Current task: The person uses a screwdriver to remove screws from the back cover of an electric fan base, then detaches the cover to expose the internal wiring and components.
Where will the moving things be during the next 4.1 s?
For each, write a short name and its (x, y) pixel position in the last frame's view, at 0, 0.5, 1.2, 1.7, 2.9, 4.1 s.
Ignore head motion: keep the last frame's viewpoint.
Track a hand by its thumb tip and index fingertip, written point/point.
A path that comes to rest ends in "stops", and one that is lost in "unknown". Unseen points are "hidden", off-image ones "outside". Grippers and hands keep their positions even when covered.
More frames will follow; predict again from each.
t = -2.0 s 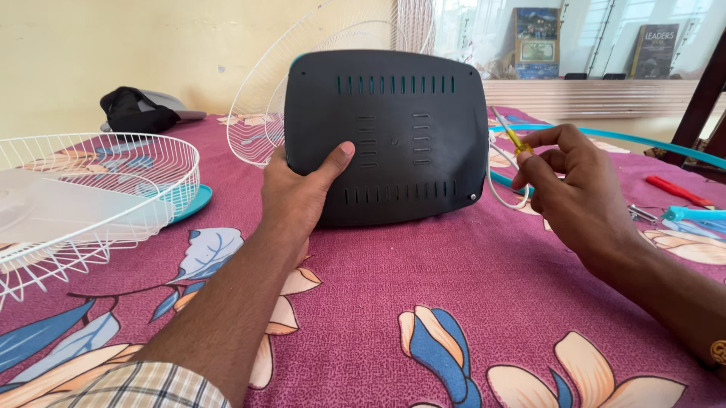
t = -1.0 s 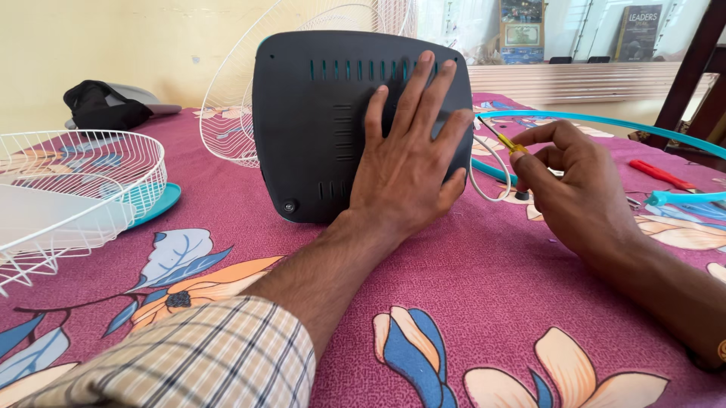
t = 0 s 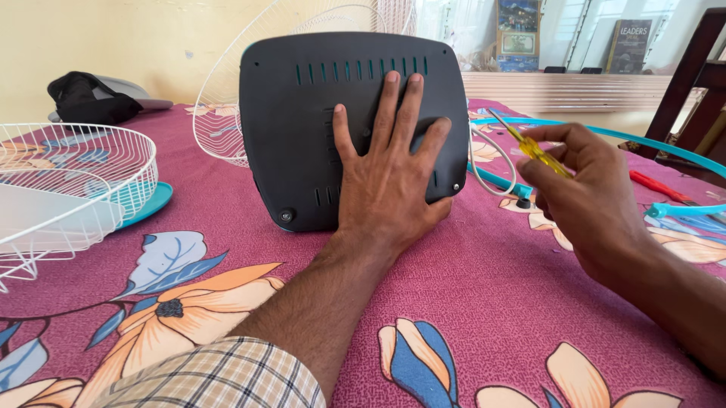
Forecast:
table fan with black and teal base: (352, 131) (352, 130) (330, 124) stops
yellow-handled screwdriver: (530, 147) (519, 153) (514, 174) (509, 175) stops
small silver screw: (456, 187) (456, 187) (456, 187) (456, 187) (447, 159) (447, 161)
left hand: (451, 208)/(444, 125) (443, 212)/(443, 109) (439, 184)/(411, 89) (439, 179)/(409, 88) (438, 177)/(413, 90) (437, 180)/(415, 95)
right hand: (520, 162)/(522, 143) (526, 166)/(530, 153) (515, 178)/(514, 168) (511, 179)/(510, 170) (510, 203)/(497, 183) (508, 183)/(503, 164)

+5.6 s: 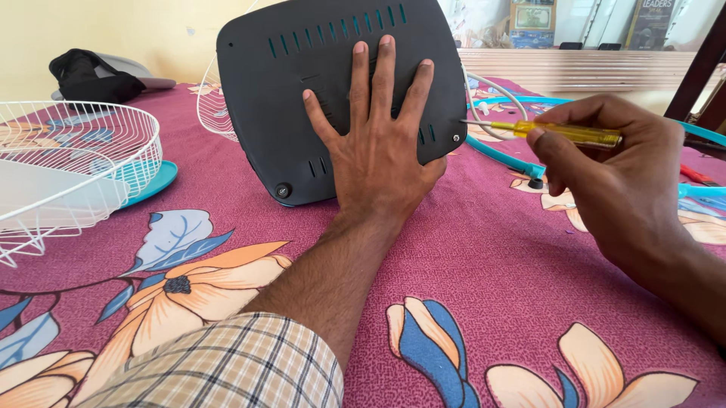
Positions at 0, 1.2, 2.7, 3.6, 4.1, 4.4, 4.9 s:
yellow-handled screwdriver: (537, 130) (524, 155) (530, 146) (519, 160) (536, 141) (532, 144) (523, 148)
right hand: (536, 138)/(539, 133) (524, 174)/(516, 154) (522, 142)/(523, 144) (517, 179)/(508, 159) (525, 151)/(537, 136) (524, 149)/(534, 142) (515, 156)/(529, 143)

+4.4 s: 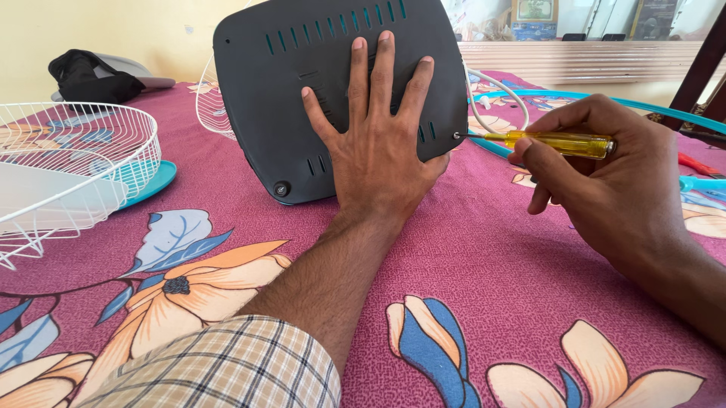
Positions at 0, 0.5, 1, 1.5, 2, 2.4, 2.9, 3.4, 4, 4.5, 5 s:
yellow-handled screwdriver: (533, 141) (524, 145) (536, 149) (545, 152) (502, 168) (486, 184) stops
left hand: (450, 151)/(426, 63) (448, 151)/(427, 63) (448, 148)/(426, 63) (446, 150)/(423, 61) (447, 155)/(422, 60) (450, 154)/(423, 62) (452, 150)/(424, 62) (449, 157)/(424, 57) (451, 160)/(427, 61) (449, 142)/(445, 119) (452, 141)/(447, 133)
right hand: (525, 145)/(535, 138) (517, 153)/(531, 140) (533, 164)/(531, 147) (568, 130)/(553, 146) (505, 179)/(516, 167) (497, 183)/(499, 177) (485, 128)/(480, 127) (479, 127)/(454, 120) (466, 133)/(442, 132) (466, 132)/(448, 129) (466, 134)/(448, 130)

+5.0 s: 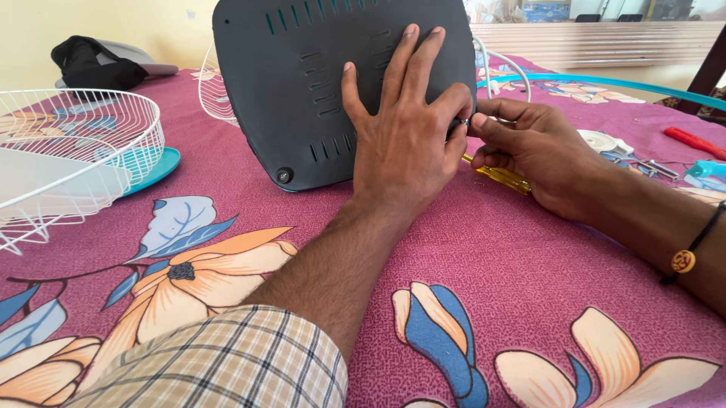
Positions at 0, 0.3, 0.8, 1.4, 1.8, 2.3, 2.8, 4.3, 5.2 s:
left hand: (462, 126)/(457, 118) (465, 126)/(453, 107) (466, 113)/(456, 120) (463, 110)/(453, 111) (460, 117)/(457, 109) (455, 123)/(468, 98) (465, 129)/(466, 118) (465, 124)/(450, 113) (473, 116)/(462, 110)
right hand: (477, 119)/(457, 115) (478, 118)/(456, 115) (476, 120)/(455, 114) (475, 120)/(455, 114) (478, 125)/(458, 118) (481, 126)/(462, 117) (480, 129)/(467, 124) (474, 126)/(459, 121) (471, 121)/(472, 123)

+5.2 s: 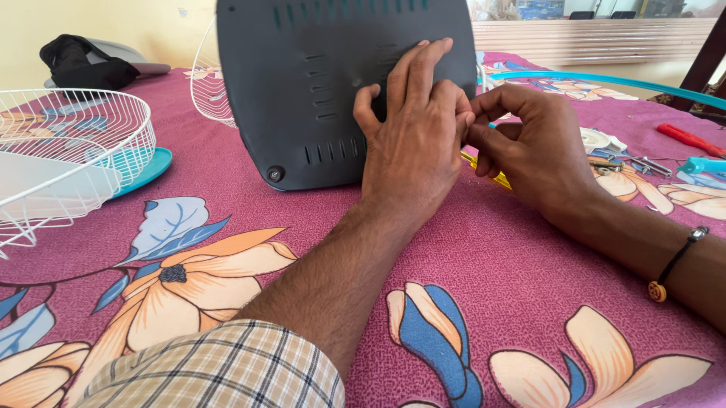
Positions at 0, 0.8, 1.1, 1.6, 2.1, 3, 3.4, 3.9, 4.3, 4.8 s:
table fan with black and teal base: (346, 82) (353, 84) (355, 85) (352, 84) (355, 84) (369, 84) (387, 79) (389, 84) stops
yellow-handled screwdriver: (481, 165) (481, 165) (481, 165) (481, 165) (481, 165) (481, 165) (481, 165) (481, 165) (486, 177) (521, 133)
left hand: (467, 116)/(455, 110) (462, 112)/(462, 99) (457, 128)/(464, 109) (465, 156)/(467, 98) (442, 106)/(441, 55) (340, 70)/(239, 47) (333, 63)/(255, 35) (274, 49)/(286, 92) (285, 33)/(312, 66) (348, 107)/(340, 117)
right hand: (465, 121)/(465, 123) (495, 112)/(493, 116) (564, 118)/(568, 124) (538, 167)/(543, 164) (551, 157)/(550, 157) (480, 122)/(490, 104) (488, 109)/(498, 101) (506, 117)/(512, 112) (475, 179)/(503, 169) (535, 128)/(528, 132)

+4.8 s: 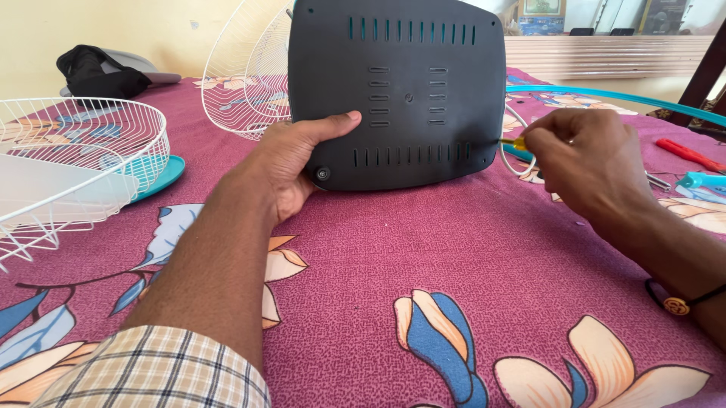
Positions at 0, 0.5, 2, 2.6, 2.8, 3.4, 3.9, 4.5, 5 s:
table fan with black and teal base: (398, 93) (407, 90) (426, 82) (426, 83) (423, 82) (415, 83) (418, 83) (418, 75) (418, 74)
yellow-handled screwdriver: (522, 144) (536, 94) (433, 160) (425, 160) (418, 159) (399, 158) (411, 157) stops
small silver screw: (322, 173) (322, 173) (361, 143) (359, 145) (355, 144) (347, 145) (350, 145) (349, 141) (350, 139)
left hand: (355, 118)/(346, 126) (355, 83)/(361, 107) (344, 66)/(377, 81) (341, 69)/(381, 88) (333, 66)/(382, 82) (326, 71)/(371, 82) (331, 60)/(382, 79) (329, 53)/(376, 87) (331, 61)/(366, 91)
right hand: (535, 138)/(529, 142) (548, 107)/(530, 90) (442, 158)/(429, 150) (430, 159)/(417, 144) (420, 151)/(410, 140) (398, 156)/(391, 146) (409, 155)/(399, 148) (411, 162)/(402, 152) (407, 161)/(402, 153)

